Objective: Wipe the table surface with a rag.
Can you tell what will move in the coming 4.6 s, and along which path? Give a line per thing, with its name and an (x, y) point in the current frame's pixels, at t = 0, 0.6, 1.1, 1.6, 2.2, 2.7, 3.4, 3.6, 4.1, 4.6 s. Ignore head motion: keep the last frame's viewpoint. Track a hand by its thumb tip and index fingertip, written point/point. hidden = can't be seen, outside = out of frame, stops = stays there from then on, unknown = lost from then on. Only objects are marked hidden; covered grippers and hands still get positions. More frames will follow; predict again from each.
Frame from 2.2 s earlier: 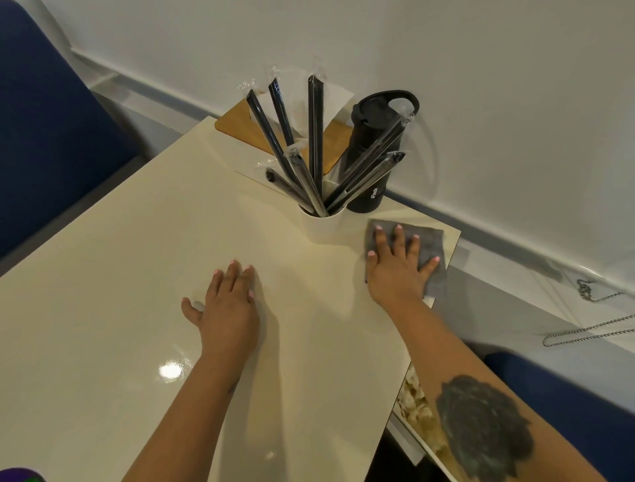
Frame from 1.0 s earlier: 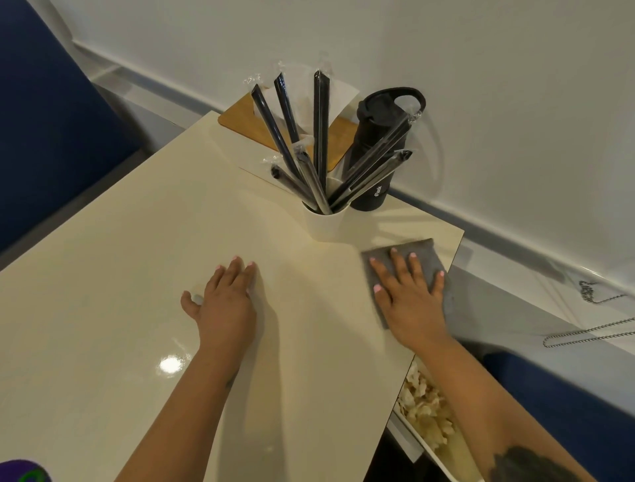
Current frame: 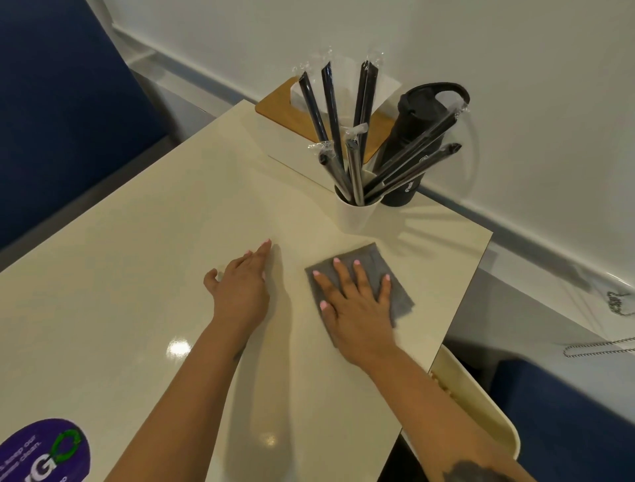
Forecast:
gray cleaning rag: (359, 293) (319, 301) (309, 307) (294, 327) (287, 371) (346, 381) (396, 305) (390, 337) (411, 315) (383, 357)
left hand: (249, 271)/(260, 235) (244, 269)/(259, 237) (202, 304)/(225, 273) (166, 340)/(179, 302) (160, 345)/(160, 308) (183, 336)/(179, 303) (230, 327)/(227, 299) (237, 323)/(233, 297) (232, 315)/(229, 290) (188, 343)/(187, 312)
right hand: (326, 297)/(319, 268) (283, 321)/(272, 291) (276, 329)/(264, 295) (262, 353)/(247, 321) (260, 407)/(241, 377) (317, 411)/(298, 377) (359, 306)/(352, 274) (362, 355)/(346, 315) (386, 333)/(369, 298) (358, 385)/(336, 349)

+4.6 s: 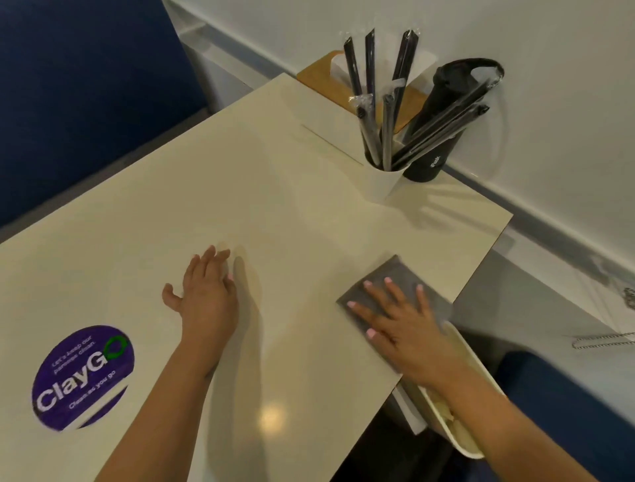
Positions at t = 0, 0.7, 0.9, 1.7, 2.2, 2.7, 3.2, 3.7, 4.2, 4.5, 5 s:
gray cleaning rag: (395, 307) (355, 333) (287, 377) (303, 413) (260, 471) outside outside outside outside outside outside
left hand: (221, 277)/(222, 252) (133, 351)/(137, 320) (120, 373)/(129, 342) (106, 406)/(116, 368) (50, 462)/(58, 418) outside outside outside outside outside outside
right hand: (369, 327)/(351, 298) (321, 343)/(313, 302) (256, 403)/(241, 362) (265, 433)/(258, 378) outside/(219, 430) outside/(167, 474) outside outside outside outside outside

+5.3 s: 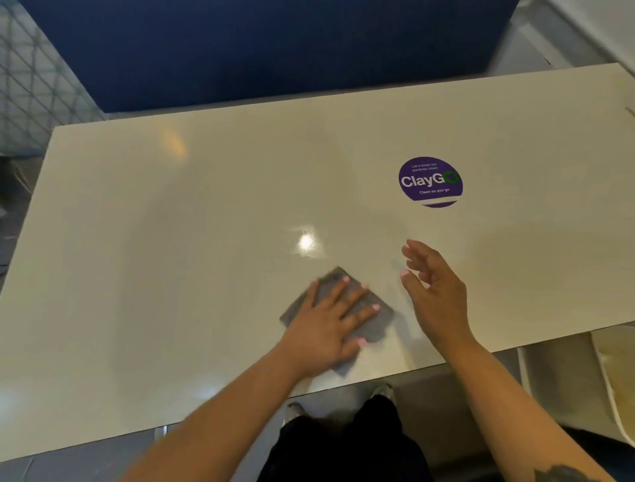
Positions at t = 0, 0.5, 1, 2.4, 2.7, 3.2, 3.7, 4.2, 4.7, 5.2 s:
gray cleaning rag: (336, 318) (301, 330) (278, 340) (157, 332) (106, 385) (70, 411) (48, 394) (26, 402) outside (31, 388)
left hand: (359, 335)/(368, 305) (325, 349)/(336, 315) (299, 357)/(313, 324) (189, 329)/(193, 297) (139, 385)/(148, 346) (102, 407)/(115, 367) (23, 375)/outside (13, 363)/(6, 366) outside outside
right hand: (402, 271)/(405, 243) (390, 299)/(381, 275) (362, 285)/(358, 264) (241, 291)/(228, 267) (218, 295)/(204, 273) (185, 308)/(171, 286) (169, 311)/(144, 293) (57, 380)/(60, 316) (29, 329)/(25, 330) (84, 405)/(53, 388)

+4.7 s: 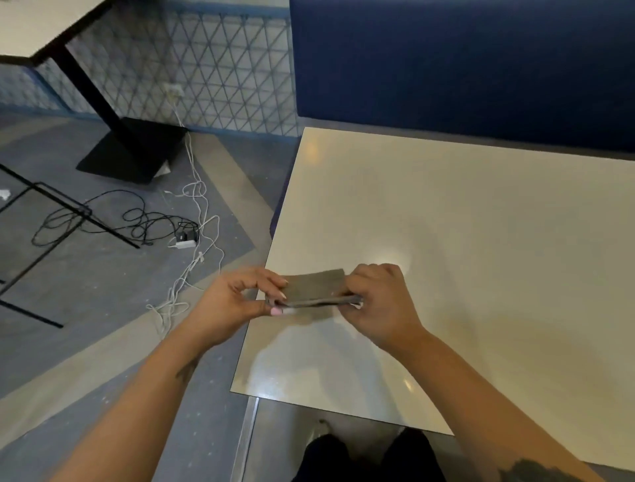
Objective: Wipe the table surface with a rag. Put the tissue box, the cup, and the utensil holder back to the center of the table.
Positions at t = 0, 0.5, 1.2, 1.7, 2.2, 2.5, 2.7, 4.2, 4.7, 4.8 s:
gray cleaning rag: (314, 289) (306, 346) (302, 340) (276, 380) (277, 372) (284, 373) (299, 378) hidden hidden hidden
left hand: (287, 321)/(284, 300) (268, 364)/(280, 348) (275, 330)/(263, 327) (250, 362)/(234, 357) (248, 352)/(237, 346) (257, 355)/(247, 323) (311, 335)/(301, 308) outside outside outside
right hand: (341, 301)/(337, 301) (335, 376)/(323, 354) (323, 328)/(338, 319) (295, 371)/(310, 367) (294, 360)/(314, 351) (316, 354)/(331, 336) (362, 358)/(366, 320) outside outside outside

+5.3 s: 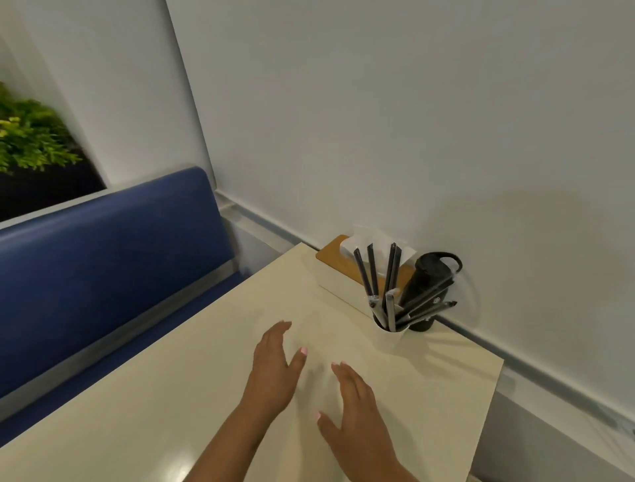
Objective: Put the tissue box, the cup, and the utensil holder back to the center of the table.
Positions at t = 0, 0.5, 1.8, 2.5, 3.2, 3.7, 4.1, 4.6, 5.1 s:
white tissue box with wooden lid: (362, 274) (362, 274) (338, 263) (266, 307) (150, 441) outside outside outside outside
left hand: (308, 342)/(290, 316) (328, 259)/(311, 246) (315, 241)/(303, 246) (230, 285)/(215, 288) (62, 457)/(29, 468) outside outside outside outside
right hand: (313, 407)/(330, 354) (317, 325)/(328, 292) (314, 332)/(317, 303) (294, 323)/(319, 301) (186, 422)/(211, 372) outside/(124, 437) outside/(128, 431) outside/(127, 431) (111, 473)/(137, 422)

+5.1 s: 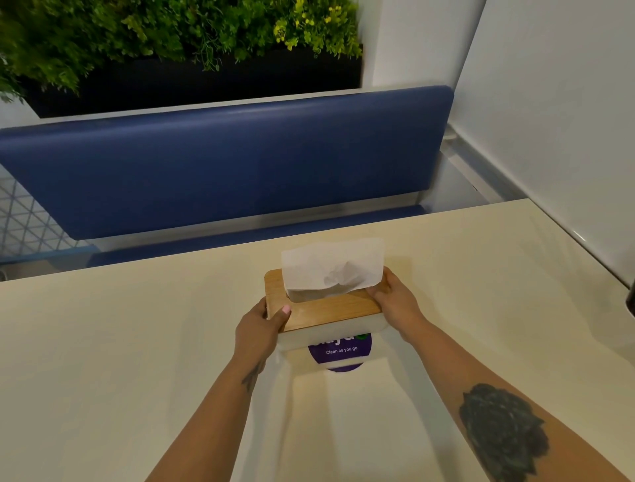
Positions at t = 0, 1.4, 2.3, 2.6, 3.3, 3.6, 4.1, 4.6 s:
white cup of wrapped black straws: outside outside outside outside (559, 325) (450, 346) (320, 368) (308, 362)
left hand: (288, 301)/(281, 294) (427, 315)/(427, 292) outside/(615, 287) outside (577, 348)/(567, 317) (467, 367)/(459, 335) (334, 386)/(323, 357) (323, 379)/(309, 350)
right hand: (365, 282)/(377, 263) (505, 334)/(518, 319) (629, 342)/outside (630, 328)/outside (551, 339)/(570, 312) (449, 366)/(460, 327) (314, 387)/(315, 348) (304, 382)/(311, 346)

